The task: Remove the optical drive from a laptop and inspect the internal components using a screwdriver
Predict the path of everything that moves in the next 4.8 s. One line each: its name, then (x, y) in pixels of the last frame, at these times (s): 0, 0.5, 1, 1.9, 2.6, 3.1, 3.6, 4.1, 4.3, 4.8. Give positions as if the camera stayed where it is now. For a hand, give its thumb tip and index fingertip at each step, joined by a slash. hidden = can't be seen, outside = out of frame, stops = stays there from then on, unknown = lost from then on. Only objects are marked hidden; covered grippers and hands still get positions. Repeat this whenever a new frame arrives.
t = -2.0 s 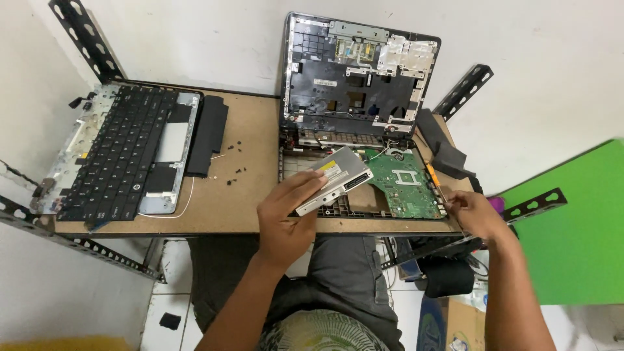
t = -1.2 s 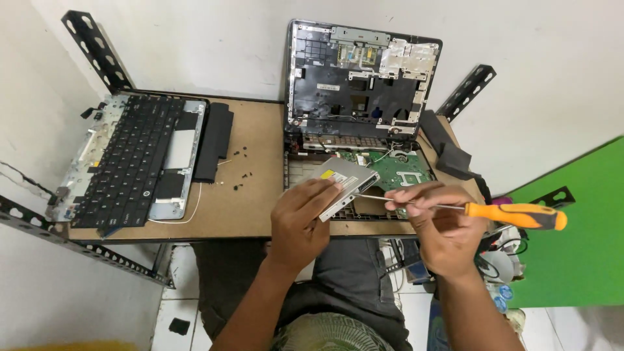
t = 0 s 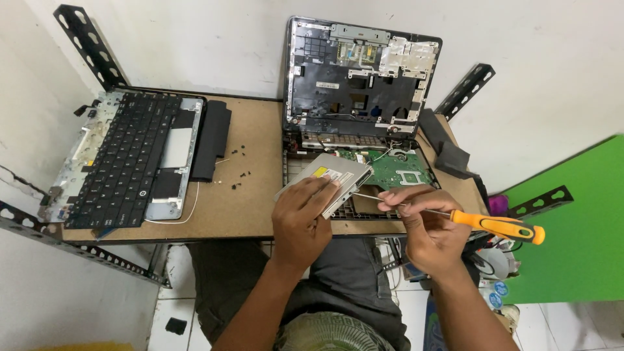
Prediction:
silver optical drive with yellow label: (331, 179) (328, 181) (328, 183) (319, 175) (349, 161) (311, 176) (300, 173) (291, 173) (290, 175) (297, 174)
orange-handled screwdriver: (452, 215) (447, 213) (441, 217) (433, 204) (427, 178) (406, 184) (404, 222) (384, 213) (394, 225) (403, 231)
left hand: (323, 202)/(341, 183) (320, 202)/(340, 184) (321, 210)/(343, 188) (318, 202)/(333, 186) (303, 201)/(268, 156) (305, 187)/(313, 168) (297, 181)/(300, 169) (288, 178)/(294, 168) (289, 180)/(296, 171) (299, 185)/(303, 171)
right hand: (399, 201)/(404, 212) (395, 202)/(399, 212) (387, 205)/(393, 212) (406, 199)/(391, 173) (395, 160)/(388, 146) (366, 199)/(374, 144) (401, 240)/(406, 176) (393, 224)/(376, 206) (394, 233)/(379, 216) (396, 234)/(382, 216)

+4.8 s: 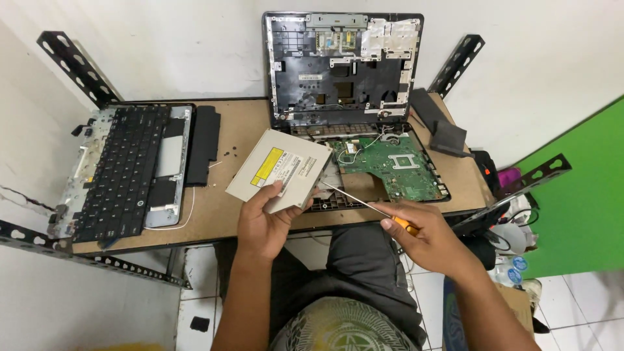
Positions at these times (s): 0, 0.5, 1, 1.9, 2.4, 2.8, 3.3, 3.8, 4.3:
silver optical drive with yellow label: (279, 171) (280, 170) (282, 172) (275, 169) (271, 166) (270, 167) (265, 165) (259, 166) (267, 166)
orange-handled screwdriver: (390, 216) (391, 218) (398, 219) (386, 210) (387, 216) (381, 210) (379, 204) (384, 215) (393, 206)
left hand: (281, 181)/(286, 166) (284, 181)/(286, 165) (288, 181)/(290, 166) (284, 181)/(278, 165) (287, 183)/(274, 158) stops
right hand: (383, 220)/(368, 203) (384, 221)/(371, 205) (390, 220)/(379, 206) (386, 217)/(373, 205) (379, 222)/(368, 220) (382, 217)/(373, 214) (382, 210)/(377, 205) (388, 225)/(384, 213) (418, 197)/(400, 191)

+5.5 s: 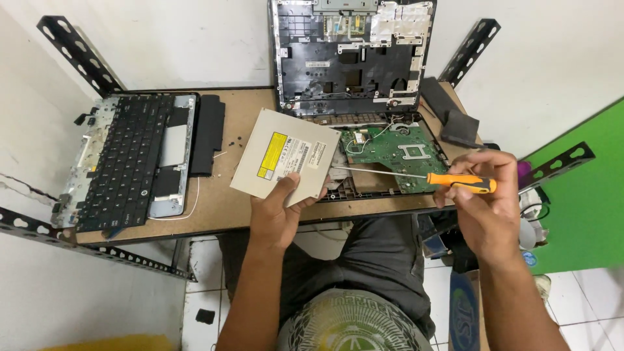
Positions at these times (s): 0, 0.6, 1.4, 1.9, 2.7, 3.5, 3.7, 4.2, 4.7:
silver optical drive with yellow label: (286, 157) (276, 155) (207, 156) (200, 158) (204, 157) (207, 156) (204, 157) (187, 159) (185, 156)
orange-handled screwdriver: (425, 177) (413, 168) (331, 146) (322, 150) (326, 148) (331, 148) (331, 149) (308, 154) (303, 151)
left hand: (297, 175)/(285, 146) (290, 173)/(280, 151) (218, 166)/(209, 154) (212, 166)/(205, 156) (216, 167)/(206, 155) (220, 167)/(212, 155) (216, 166)/(207, 155) (202, 162)/(189, 156) (201, 159)/(209, 160)
right hand: (458, 191)/(474, 162) (451, 160)/(442, 146) (358, 139)/(349, 124) (348, 158)/(344, 128) (343, 161)/(342, 136) (349, 147)/(353, 130) (350, 146)/(351, 131) (317, 152)/(318, 140) (312, 144)/(314, 134)

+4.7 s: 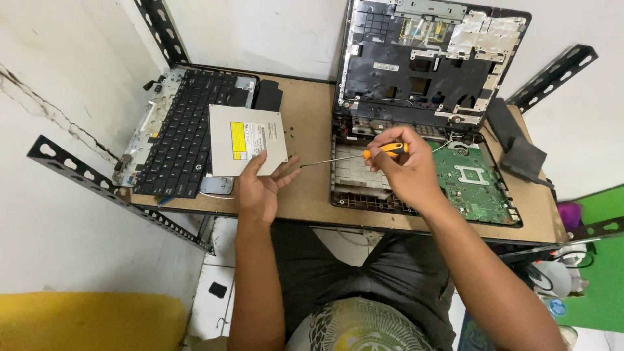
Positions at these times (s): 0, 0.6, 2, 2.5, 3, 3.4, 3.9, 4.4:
silver optical drive with yellow label: (248, 140) (259, 139) (269, 141) (290, 143) (296, 145) (296, 145) (292, 143) (310, 146)
orange-handled screwdriver: (363, 155) (363, 156) (390, 158) (412, 177) (421, 183) (422, 184) (417, 186) (438, 191)
left hand: (263, 146)/(267, 148) (267, 147)/(278, 139) (266, 148)/(284, 148) (283, 155)/(300, 151) (289, 158)/(305, 151) (290, 158)/(309, 153) (295, 157)/(306, 145) (313, 160)/(327, 151)
right hand: (375, 150)/(378, 140) (374, 151)/(378, 141) (401, 163)/(409, 151) (424, 180)/(441, 181) (433, 183)/(451, 189) (434, 183)/(452, 190) (453, 183)/(441, 183) (473, 190)/(484, 173)

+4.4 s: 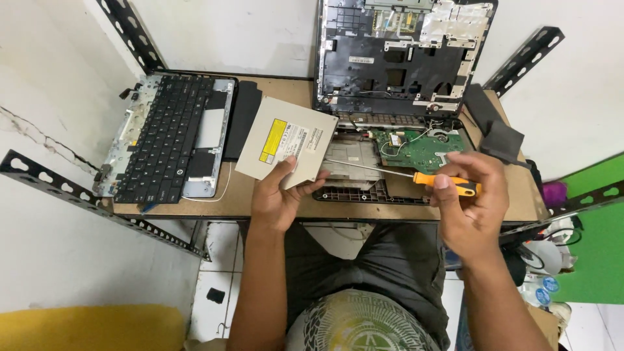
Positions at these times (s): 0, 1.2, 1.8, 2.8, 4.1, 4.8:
orange-handled screwdriver: (412, 176) (431, 185) (433, 193) (412, 184) (417, 175) (410, 172)
left hand: (290, 156)/(304, 146) (307, 164)/(299, 138) (306, 165)/(301, 138) (287, 159)/(297, 146) (301, 165)/(306, 142) (297, 163)/(306, 143)
right hand: (445, 173)/(454, 156) (468, 189)/(473, 172) (460, 209)/(460, 197) (436, 182)/(428, 172) (437, 172)/(460, 161) (450, 170)/(454, 147)

